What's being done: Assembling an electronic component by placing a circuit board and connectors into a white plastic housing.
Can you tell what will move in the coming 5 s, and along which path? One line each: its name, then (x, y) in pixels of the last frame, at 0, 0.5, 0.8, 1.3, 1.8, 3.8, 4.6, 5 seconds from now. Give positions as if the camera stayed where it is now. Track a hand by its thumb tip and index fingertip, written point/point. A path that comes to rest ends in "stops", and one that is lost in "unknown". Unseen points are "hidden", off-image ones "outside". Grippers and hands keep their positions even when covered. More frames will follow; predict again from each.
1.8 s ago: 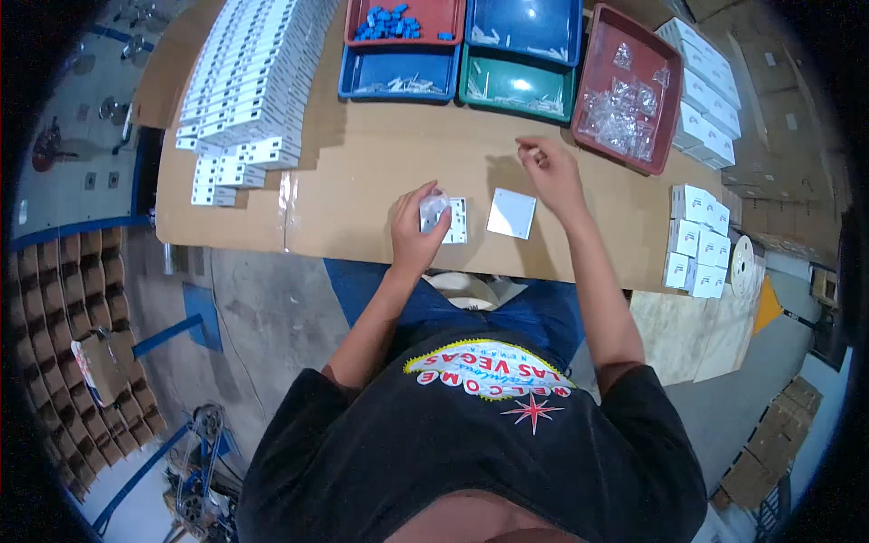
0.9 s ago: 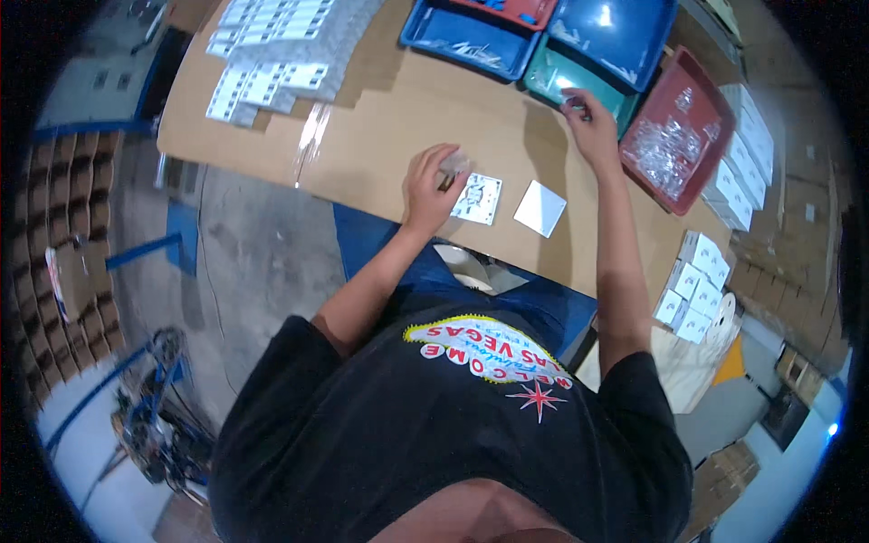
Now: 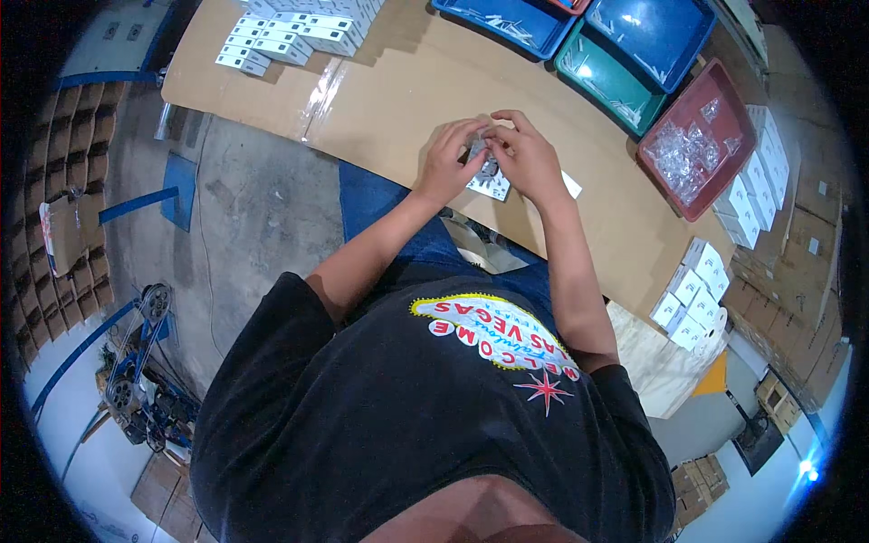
small white connector piece: hidden hidden hidden hidden (590, 74) (502, 134) hidden hidden
right hand: (494, 143)/(489, 137) (551, 126)/(544, 114) (610, 85)/(608, 75) (588, 88)/(582, 76) (590, 82)/(592, 78) (503, 136)/(507, 129) (532, 53)/(532, 46) (501, 35)/(498, 28)

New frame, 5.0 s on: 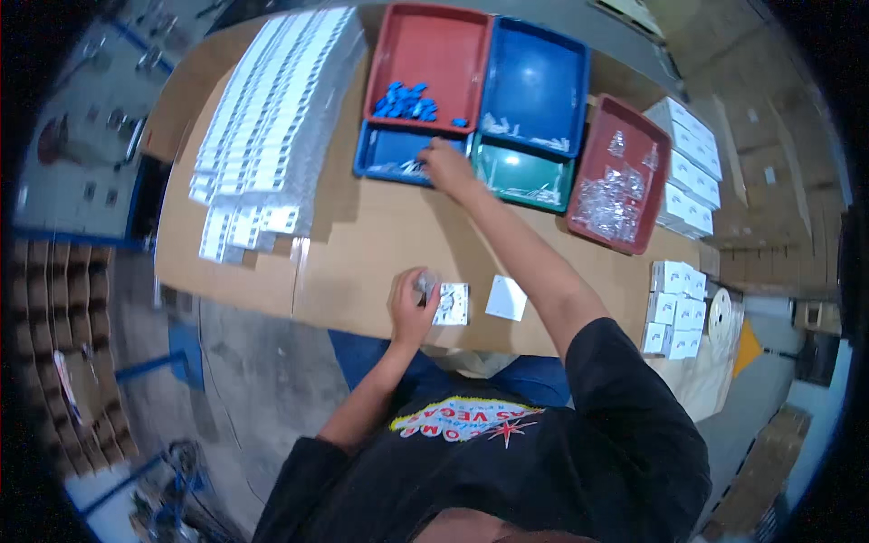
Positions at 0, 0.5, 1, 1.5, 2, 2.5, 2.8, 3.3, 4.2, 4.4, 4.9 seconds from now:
small white connector piece: hidden hidden hidden (446, 157) (447, 264) hidden hidden hidden hidden hidden hidden
small white connector piece: hidden hidden hidden hidden hidden hidden hidden hidden (539, 139) (528, 166) (492, 250)
right hand: (426, 168)/(422, 162) (430, 165)/(426, 162) (425, 170)/(426, 160) (439, 159)/(438, 153) (448, 269)/(447, 265) (453, 260)/(452, 260) (499, 216)/(498, 214) (549, 141)/(541, 138) (547, 140)/(538, 138) (560, 142)/(549, 131) (501, 246)/(499, 241)

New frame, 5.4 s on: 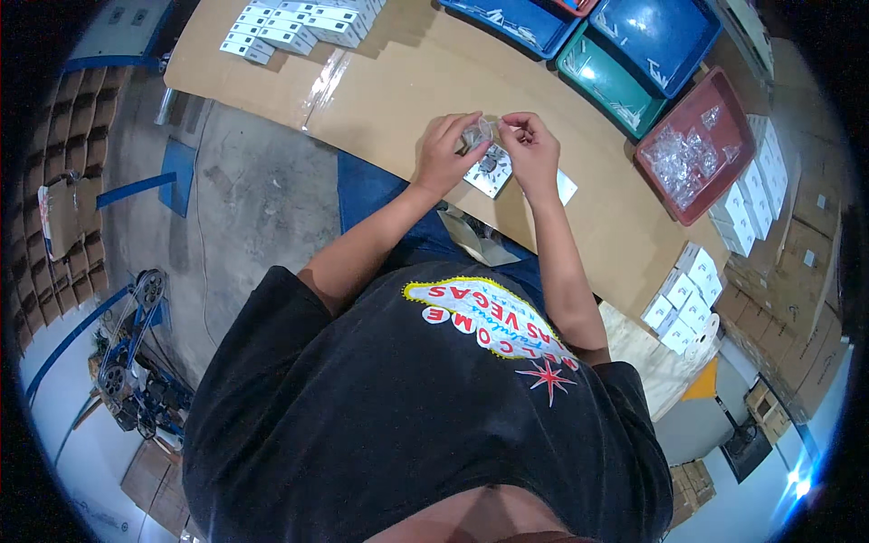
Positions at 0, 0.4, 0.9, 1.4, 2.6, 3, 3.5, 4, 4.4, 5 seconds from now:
small clear plastic bag: (481, 134) (477, 133) (473, 137) (471, 135) (474, 134) (476, 134) (475, 139) (497, 144) (514, 144) (517, 141)
left hand: (486, 144)/(478, 115) (480, 144)/(478, 114) (481, 144)/(476, 119) (478, 145)/(472, 118) (480, 145)/(476, 117) (483, 143)/(475, 116) (478, 146)/(475, 120) (500, 154)/(504, 134) (506, 134)/(514, 127) (514, 144)/(517, 134)
right hand: (499, 126)/(503, 122) (486, 137)/(488, 135) (580, 104)/(579, 96) (592, 91)/(591, 88) (488, 125)/(489, 123) (501, 145)/(504, 142) (492, 150)/(496, 142) (514, 145)/(515, 141) (529, 145)/(532, 134) (531, 147)/(531, 133)

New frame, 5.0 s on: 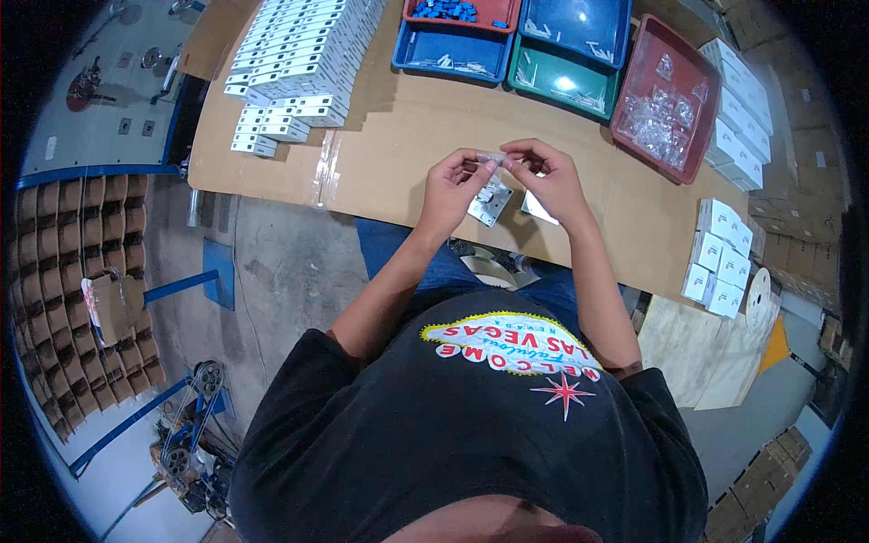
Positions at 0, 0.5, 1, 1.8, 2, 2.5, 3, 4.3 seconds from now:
small clear plastic bag: (493, 163) (492, 166) (497, 164) (501, 163) (504, 162) (510, 162) stops
left hand: (491, 166)/(492, 157) (496, 165)/(497, 158) (496, 162)/(501, 157) (499, 161)/(503, 153) (499, 162)/(503, 154) (500, 159)/(505, 153) stops
right hand: (507, 164)/(503, 151) (509, 164)/(506, 160) (514, 163)/(509, 160) (515, 163)/(514, 161) (516, 162)/(515, 158) (521, 159)/(520, 154) stops

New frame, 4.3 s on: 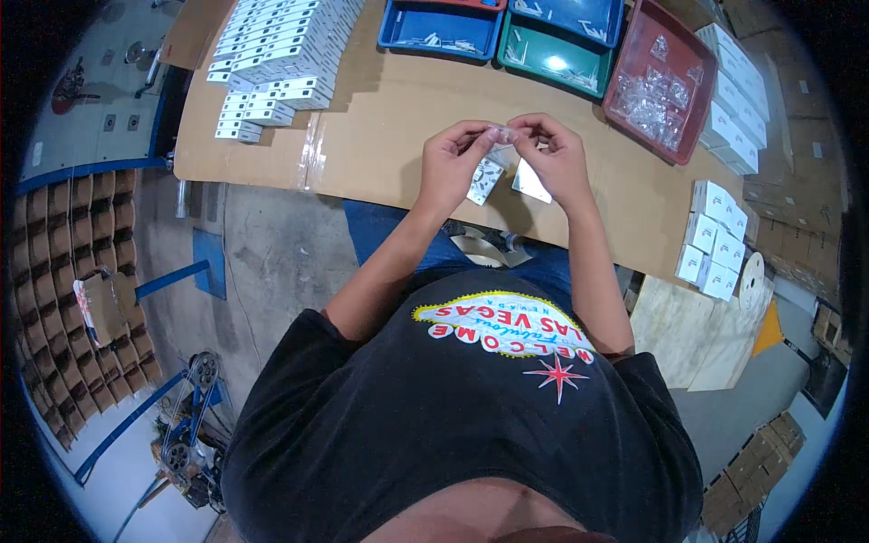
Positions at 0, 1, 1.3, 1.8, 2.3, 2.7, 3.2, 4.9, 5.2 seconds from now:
small clear plastic bag: (501, 140) (501, 139) (503, 144) (504, 149) (505, 151) (504, 154) (503, 154) (512, 149) (514, 178)
left hand: (492, 136)/(498, 128) (495, 133)/(497, 122) (495, 136)/(496, 127) (496, 137)/(497, 127) (498, 139)/(499, 129) (500, 141)/(500, 132) (497, 137)/(497, 129) (499, 135)/(498, 132) (509, 174)/(507, 166)
right hand: (511, 135)/(511, 130) (510, 135)/(510, 133) (511, 137)/(511, 135) (507, 135)/(508, 132) (507, 138)/(510, 136) (506, 138)/(512, 140) (505, 140)/(511, 138) (531, 145)/(536, 145) (531, 174)/(534, 174)

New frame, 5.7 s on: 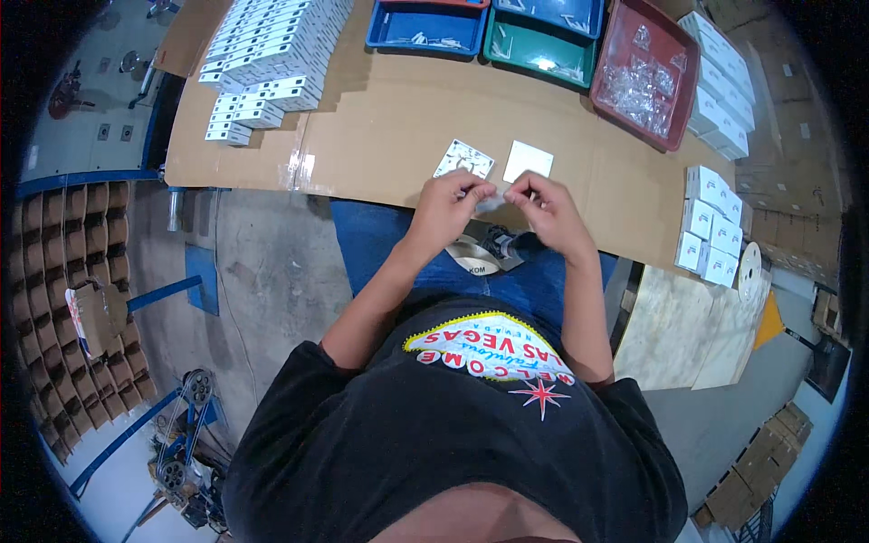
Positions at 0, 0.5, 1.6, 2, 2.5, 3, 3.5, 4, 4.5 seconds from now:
small clear plastic bag: (493, 200) (478, 215) (469, 164) (463, 168) (458, 179) (454, 185) (452, 183) (463, 178) (463, 175)
white square housing with circuit board: (464, 163) (464, 163) (464, 168) (460, 173) stops
left hand: (488, 191)/(487, 189) (482, 223)/(482, 206) (462, 161)/(464, 153) (454, 167)/(452, 162) (452, 178)/(444, 175) (452, 200)/(445, 183) (449, 200)/(448, 179) (447, 206)/(446, 174) (453, 200)/(445, 157)
right hand: (509, 199)/(514, 201) (491, 225)/(480, 210) (482, 174)/(479, 166) (476, 177)/(474, 171) (472, 185)/(467, 174) (464, 192)/(462, 176) (459, 192)/(459, 175) (464, 196)/(467, 173) (492, 191)/(498, 181)

